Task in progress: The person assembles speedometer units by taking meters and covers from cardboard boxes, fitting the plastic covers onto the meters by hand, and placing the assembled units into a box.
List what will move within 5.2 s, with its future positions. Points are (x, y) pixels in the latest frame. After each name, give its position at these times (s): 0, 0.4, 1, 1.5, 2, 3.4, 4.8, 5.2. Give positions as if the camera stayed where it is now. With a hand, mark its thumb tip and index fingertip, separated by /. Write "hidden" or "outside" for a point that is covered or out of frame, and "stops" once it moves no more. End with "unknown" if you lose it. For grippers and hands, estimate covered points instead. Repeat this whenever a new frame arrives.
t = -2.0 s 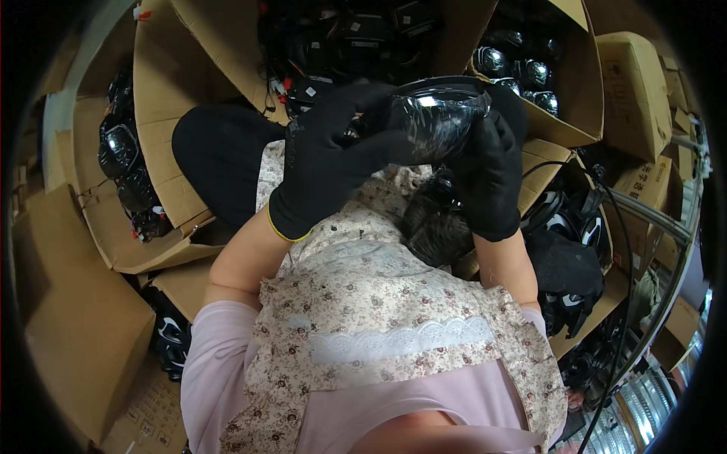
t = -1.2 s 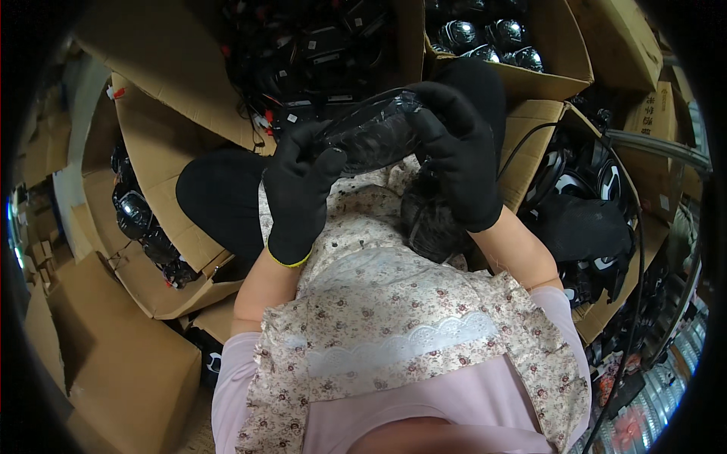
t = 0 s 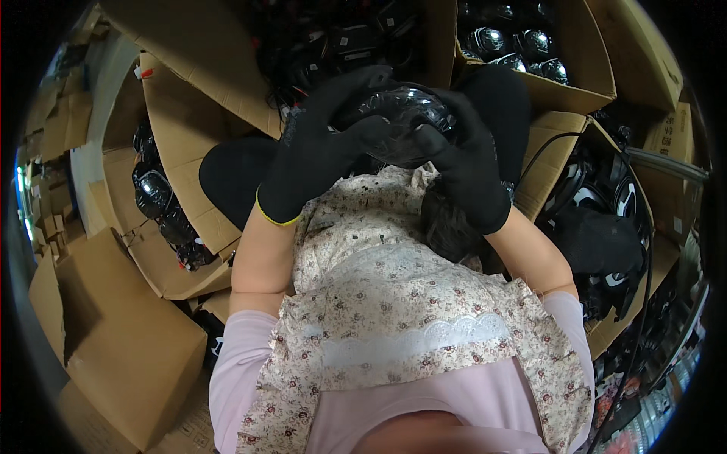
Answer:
film-wrapped clear plastic cover: (398, 123) (402, 128) (387, 127) (387, 157) (162, 131) hidden hidden hidden
black speedometer with wires: (386, 93) (393, 106) (386, 101) (385, 136) (153, 109) hidden hidden hidden
film-wrapped clear plastic cover: (450, 225) (450, 225) (450, 225) (450, 225) (450, 225) (531, 237) (393, 156) (408, 144)
black speedometer with wires: hidden hidden hidden hidden hidden (369, 120) (352, 97) (390, 101)
left hand: (388, 126)/(371, 71) (399, 144)/(379, 86) (336, 135)/(349, 93) (378, 166)/(362, 133) (133, 174)/(131, 151) (430, 187)/(441, 151) (330, 119)/(334, 98) (344, 125)/(362, 106)
right hand: (412, 134)/(415, 96) (412, 148)/(415, 110) (394, 159)/(421, 83) (400, 158)/(401, 107) (425, 137)/(429, 80) (544, 227)/(552, 201) (436, 145)/(425, 142) (452, 114)/(429, 98)

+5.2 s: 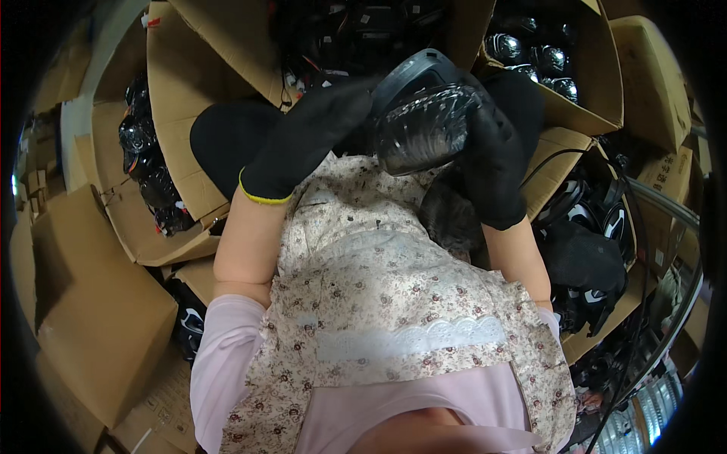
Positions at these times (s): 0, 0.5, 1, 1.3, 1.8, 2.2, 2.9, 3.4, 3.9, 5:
film-wrapped clear plastic cover: (424, 131) (424, 128) (418, 128) (420, 134) (420, 132) (423, 127) (409, 118) (407, 117) (395, 148) (63, 154)
black speedometer with wires: (409, 85) (416, 94) (408, 110) (403, 117) (408, 114) (409, 106) (385, 86) (399, 92) (382, 126) (56, 145)
left hand: (366, 99)/(383, 84) (397, 144)/(403, 100) (399, 151)/(403, 106) (407, 145)/(407, 111) (403, 142)/(407, 107) (375, 120)/(377, 91) (393, 126)/(389, 64) (383, 119)/(378, 69) (382, 162)/(375, 119) (50, 178)/(47, 164)
right hand: (475, 109)/(452, 90) (474, 110)/(453, 84) (455, 116)/(451, 98) (457, 118)/(446, 109) (441, 129)/(437, 120) (438, 127)/(448, 104) (418, 151)/(434, 99) (411, 152)/(444, 90) (395, 159)/(417, 107) (461, 137)/(468, 94)

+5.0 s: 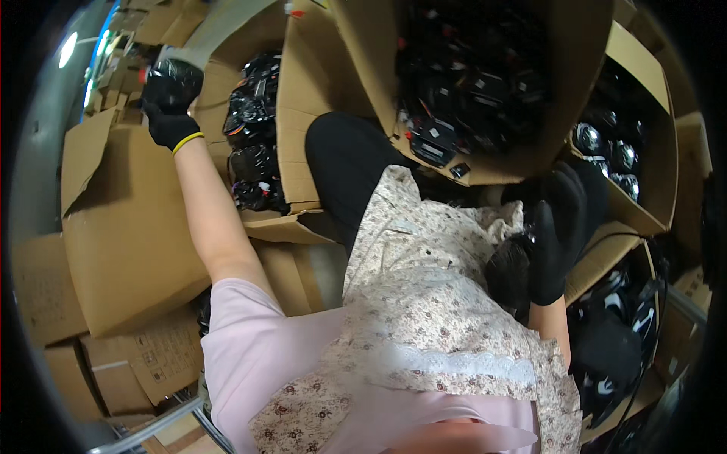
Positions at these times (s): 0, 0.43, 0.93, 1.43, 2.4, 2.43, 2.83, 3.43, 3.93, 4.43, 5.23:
film-wrapped clear plastic cover: (176, 84) (262, 103) (254, 100) (254, 100) (254, 100) (254, 100) (254, 100) hidden hidden hidden hidden
film-wrapped clear plastic cover: (509, 272) (509, 272) (517, 276) (516, 271) (516, 276) (516, 276) (539, 260) (512, 188) (516, 189) (519, 191) (526, 195)
black speedometer with wires: (433, 141) (433, 141) (435, 141) (453, 135) (480, 142) (479, 142) (483, 156) (485, 156) (498, 156) (502, 155) (503, 162)
left hand: (153, 97)/(153, 84) (285, 74)/(290, 61) (442, 148)/(441, 127) (439, 126)/(441, 113) (447, 125)/(460, 121) (446, 122)/(459, 119) (459, 138)/(470, 137) (462, 140)/(480, 144) (485, 190)/(495, 151) (472, 193)/(496, 149) (491, 204)/(500, 156)
right hand: (541, 206)/(554, 173) (560, 273)/(573, 258) (518, 297)/(537, 281) (514, 301)/(532, 271) (507, 314)/(517, 298) (508, 317)/(517, 300) (573, 292)/(569, 271) (547, 199)/(535, 190) (549, 205)/(539, 191) (557, 206)/(547, 191) (560, 212)/(557, 191)

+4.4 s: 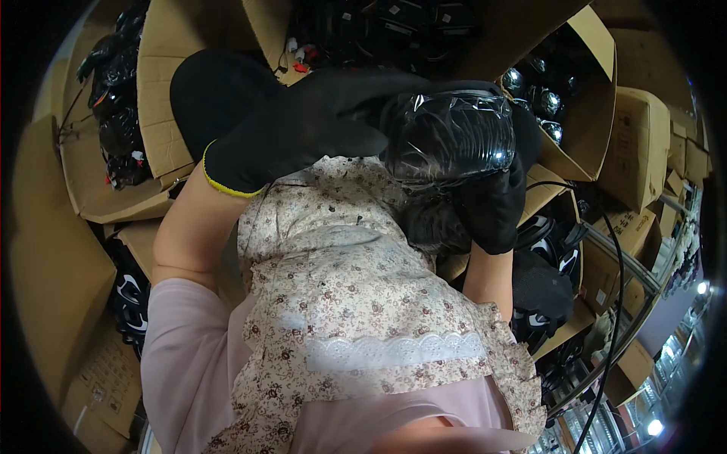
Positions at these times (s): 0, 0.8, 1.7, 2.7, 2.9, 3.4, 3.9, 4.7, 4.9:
film-wrapped clear plastic cover: (450, 138) (455, 142) (463, 144) (422, 141) (419, 144) (416, 82) (429, 128) (405, 129) (406, 144)
black speedometer with wires: (432, 94) (428, 101) (440, 106) (465, 130) (471, 137) (506, 93) (495, 112) (483, 136) (487, 143)
left hand: (398, 150)/(426, 86) (417, 157)/(427, 95) (422, 148)/(431, 94) (404, 151)/(416, 115) (407, 154)/(418, 117) (390, 104)/(399, 67) (438, 131)/(453, 76) (413, 147)/(443, 109) (419, 157)/(451, 134)
right hand: (495, 159)/(479, 138) (496, 164)/(490, 138) (507, 186)/(507, 139) (470, 160)/(477, 128) (468, 157)/(469, 138) (472, 141)/(480, 104) (463, 151)/(476, 117) (417, 157)/(488, 113) (424, 156)/(499, 113)

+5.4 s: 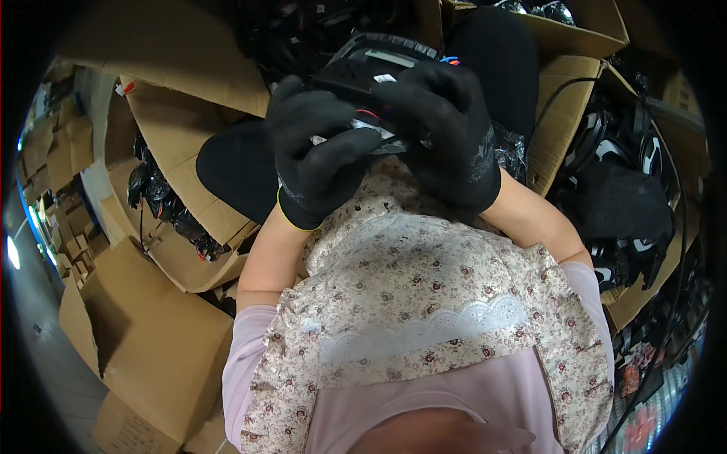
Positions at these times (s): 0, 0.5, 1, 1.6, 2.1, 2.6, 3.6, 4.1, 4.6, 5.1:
film-wrapped clear plastic cover: (384, 138) (386, 129) (410, 130) (65, 326) (167, 225) (188, 229) stops
black speedometer with wires: (377, 79) (347, 108) (363, 97) (68, 250) (177, 213) hidden hidden hidden hidden hidden
film-wrapped clear plastic cover: (452, 184) (452, 184) (452, 184) (452, 184) (452, 184) (452, 184) (467, 176) (481, 194) (336, 102) (374, 62)
black speedometer with wires: hidden hidden hidden hidden hidden hidden (352, 38) (249, 21) (163, 63) (168, 37)
left hand: (381, 146)/(364, 125) (352, 166)/(339, 91) (380, 160)/(360, 102) (92, 306)/(75, 276) (151, 244)/(154, 237) (176, 233)/(167, 225) (376, 49)/(368, 33) (217, 59)/(228, 37) (156, 110)/(153, 83) (138, 94)/(142, 64)
right hand: (394, 122)/(380, 86) (393, 161)/(375, 122) (399, 143)/(393, 118) (416, 97)/(411, 46) (417, 86)/(413, 55) (455, 167)/(440, 148) (477, 214)/(487, 183) (504, 187)/(496, 158) (370, 98)/(362, 80) (432, 57)/(410, 49)

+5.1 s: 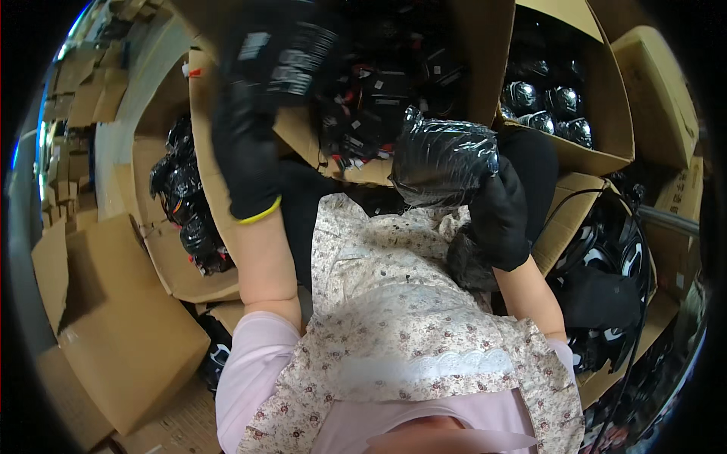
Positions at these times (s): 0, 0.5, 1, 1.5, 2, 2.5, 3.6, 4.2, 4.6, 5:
film-wrapped clear plastic cover: (443, 161) (440, 158) (436, 159) (428, 169) (429, 194) (423, 199) (411, 167) (435, 184) (423, 188) (421, 195)
black speedometer with wires: (286, 54) (425, 114) (421, 130) (426, 142) (429, 176) (425, 183) (410, 151) (434, 164) (425, 165) (423, 175)
left hand: (238, 92)/(250, 63) (386, 145)/(392, 149) (404, 181)/(404, 163) (402, 199)/(393, 180) (421, 208)/(418, 167) (427, 203)/(421, 177) (340, 134)/(371, 119) (430, 191)/(427, 154) (392, 181)/(400, 147) (407, 206)/(399, 160)
right hand: (487, 171)/(471, 158) (490, 163)/(468, 139) (492, 162)/(465, 147) (476, 164)/(474, 141) (441, 202)/(443, 180) (435, 205)/(438, 186) (434, 186)/(447, 144) (442, 194)/(446, 167) (426, 202)/(457, 156) (422, 216)/(453, 178)

